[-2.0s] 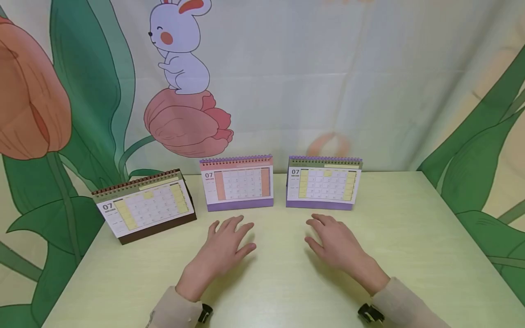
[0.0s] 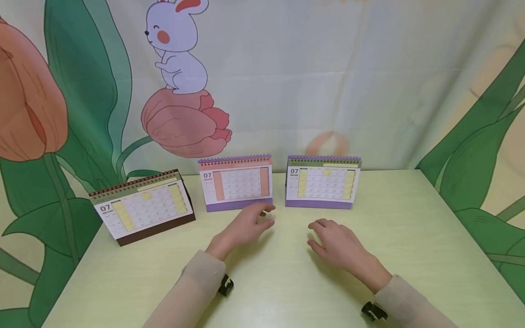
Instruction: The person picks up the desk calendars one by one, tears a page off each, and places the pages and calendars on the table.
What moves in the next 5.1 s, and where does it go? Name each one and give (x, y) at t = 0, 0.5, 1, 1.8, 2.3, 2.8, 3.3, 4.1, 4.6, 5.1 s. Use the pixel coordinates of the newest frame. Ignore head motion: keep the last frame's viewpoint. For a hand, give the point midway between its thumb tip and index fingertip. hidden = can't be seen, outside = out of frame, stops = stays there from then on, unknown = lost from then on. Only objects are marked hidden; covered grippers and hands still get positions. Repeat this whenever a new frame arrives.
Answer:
left hand: (268, 208) (273, 200) (277, 195) (282, 195) (284, 192) (287, 192) (289, 197) (290, 194) (285, 195) (281, 201)

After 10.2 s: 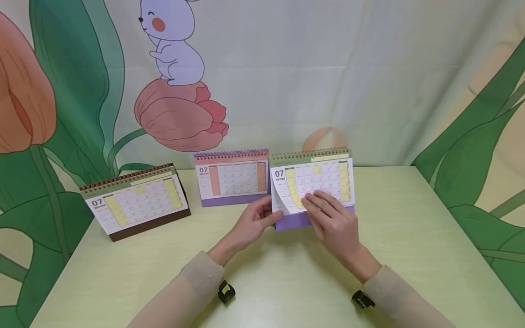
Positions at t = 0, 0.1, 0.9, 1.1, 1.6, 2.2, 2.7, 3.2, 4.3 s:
left hand: (276, 201) (276, 202) (276, 202) (276, 201) (271, 200) (267, 200) stops
right hand: (294, 201) (296, 200) (297, 201) (296, 202) (297, 200) (298, 198) (304, 199) (309, 199) (313, 196)

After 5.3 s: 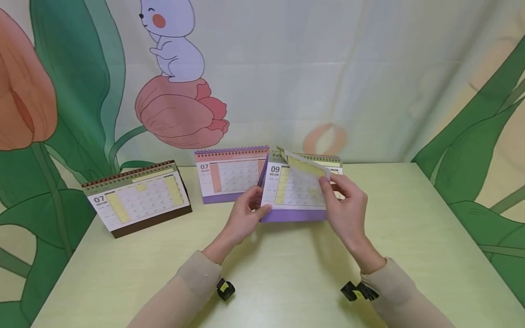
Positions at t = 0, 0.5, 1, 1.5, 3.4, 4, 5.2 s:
purple desk calendar with green and yellow pages: (300, 187) (298, 190) (294, 192) (287, 189) (242, 189) (253, 190) (257, 190)
green and yellow calendar pages: (309, 170) (318, 177) (341, 167) (337, 166) hidden (386, 175) (412, 174)
left hand: (264, 197) (263, 199) (258, 199) (252, 199) (216, 200) (221, 202) (225, 202)
right hand: (308, 176) (321, 171) (343, 162) (339, 167) unknown

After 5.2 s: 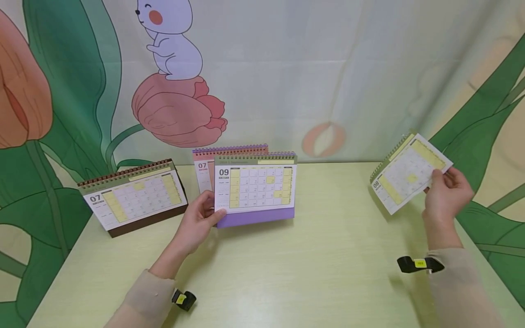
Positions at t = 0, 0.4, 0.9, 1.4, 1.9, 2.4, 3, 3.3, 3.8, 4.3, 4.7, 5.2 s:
purple desk calendar with green and yellow pages: (255, 190) (255, 190) (258, 191) (259, 191) (259, 191) (261, 191) (266, 193) (269, 193) (280, 187) (293, 182) (302, 179) (311, 177)
green and yellow calendar pages: (410, 173) (414, 175) (411, 171) (398, 174) (388, 183) (409, 201) stops
left hand: (224, 201) (224, 201) (227, 201) (226, 201) (227, 201) (229, 201) (233, 202) (235, 201) (246, 197) (257, 192) (265, 189) (274, 188)
right hand: (411, 166) (414, 168) (403, 165) (385, 170) (373, 179) (365, 189) (360, 192) (358, 192) (352, 197) (344, 204) (339, 210) (333, 212)

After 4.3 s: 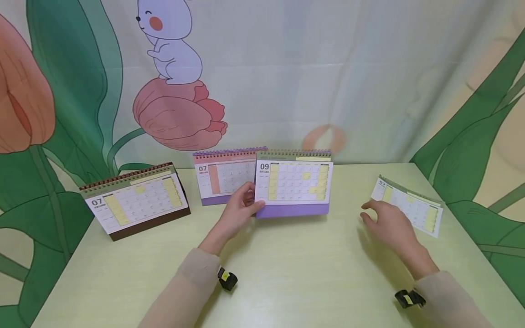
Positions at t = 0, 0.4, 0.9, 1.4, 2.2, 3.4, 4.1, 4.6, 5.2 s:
purple desk calendar with green and yellow pages: (294, 184) (302, 181) (311, 179) (317, 180) stops
left hand: (257, 194) (266, 191) (275, 190) (278, 189) (280, 186) (265, 191) (226, 187) (212, 178) (206, 180)
right hand: (345, 205) (340, 211) (334, 214) (328, 215) (325, 217) (314, 220) (312, 222) (309, 222) (307, 223)

